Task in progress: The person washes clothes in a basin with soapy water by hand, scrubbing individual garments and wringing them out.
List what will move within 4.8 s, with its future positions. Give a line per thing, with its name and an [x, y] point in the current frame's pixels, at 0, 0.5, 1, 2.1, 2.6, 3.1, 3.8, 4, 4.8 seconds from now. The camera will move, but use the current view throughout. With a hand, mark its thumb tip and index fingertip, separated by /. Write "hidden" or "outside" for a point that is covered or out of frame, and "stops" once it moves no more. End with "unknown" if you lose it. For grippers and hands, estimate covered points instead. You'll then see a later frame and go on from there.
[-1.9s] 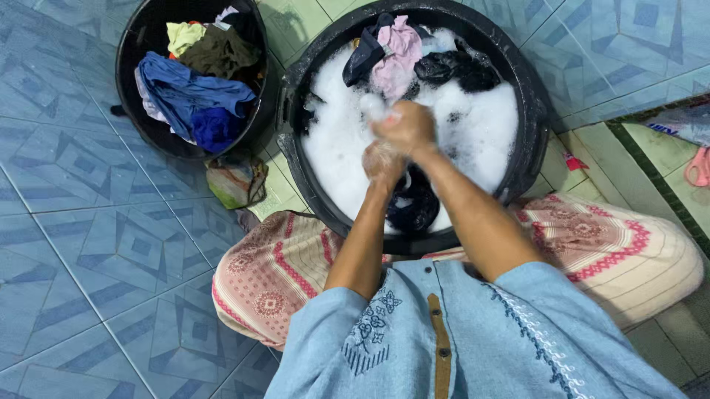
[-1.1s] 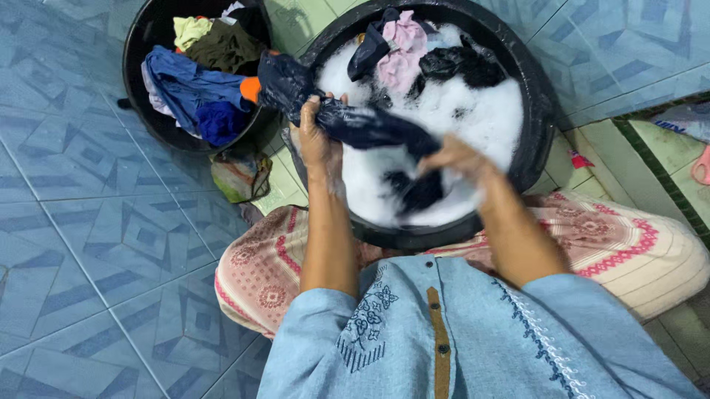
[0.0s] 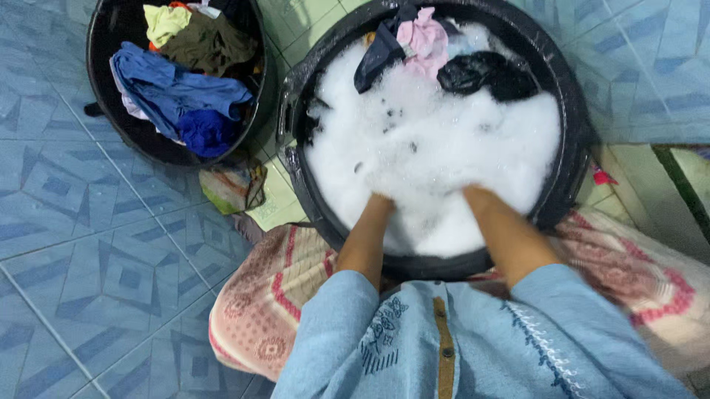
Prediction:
navy garment with orange trim: [422, 140] [437, 135] [409, 155] [412, 153] [414, 162] [423, 161] [443, 159] [428, 153] [426, 176]
left hand: [413, 193]/[395, 173] [420, 158]/[391, 126] [389, 185]/[374, 131] [404, 144]/[380, 123] [386, 183]/[377, 129] [410, 190]/[403, 150] [431, 165]/[393, 128] [435, 183]/[388, 135] [437, 207]/[413, 160]
right hand: [441, 176]/[448, 153] [442, 199]/[437, 141] [435, 179]/[432, 124] [434, 184]/[415, 136] [462, 187]/[441, 140] [431, 183]/[418, 159] [451, 231]/[464, 149] [449, 189]/[446, 122] [446, 179]/[431, 150]

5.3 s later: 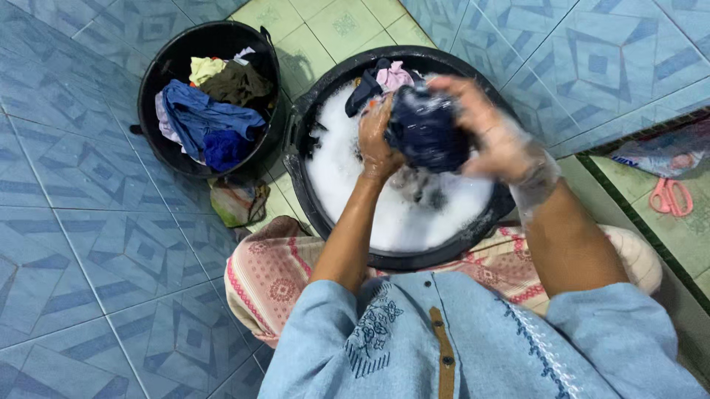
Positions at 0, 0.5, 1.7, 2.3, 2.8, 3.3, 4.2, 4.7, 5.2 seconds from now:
navy garment with orange trim: [427, 130] [416, 173] [412, 138] [401, 158] [398, 119] [381, 109] [371, 98] [385, 96] [378, 98]
left hand: [421, 135]/[391, 97] [396, 157]/[402, 153] [382, 132]/[397, 115] [399, 167]/[392, 148] [396, 143]/[395, 122] [394, 116]/[391, 109] [400, 116]/[383, 97] [417, 128]/[393, 99] [405, 129]/[373, 106]
right hand: [460, 155]/[436, 85] [443, 197]/[427, 185] [447, 152]/[418, 126] [428, 156]/[419, 130] [407, 133]/[443, 53] [394, 179]/[390, 141] [415, 145]/[407, 112] [398, 173]/[392, 153] [396, 169]/[396, 150]

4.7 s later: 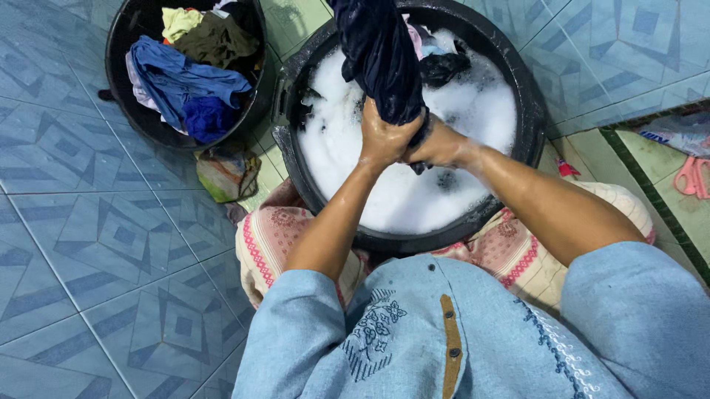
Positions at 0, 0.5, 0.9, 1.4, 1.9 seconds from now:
navy garment with orange trim: [386, 72] [378, 74] [339, 105] [230, 91] [188, 95]
left hand: [423, 110]/[396, 77] [408, 110]/[373, 84] [380, 128]/[355, 117] [252, 95]/[231, 90] [378, 122]/[353, 89]
right hand: [400, 159]/[393, 136] [396, 153]/[396, 132] [376, 161]/[391, 122] [279, 124]/[297, 59] [414, 122]/[436, 89]

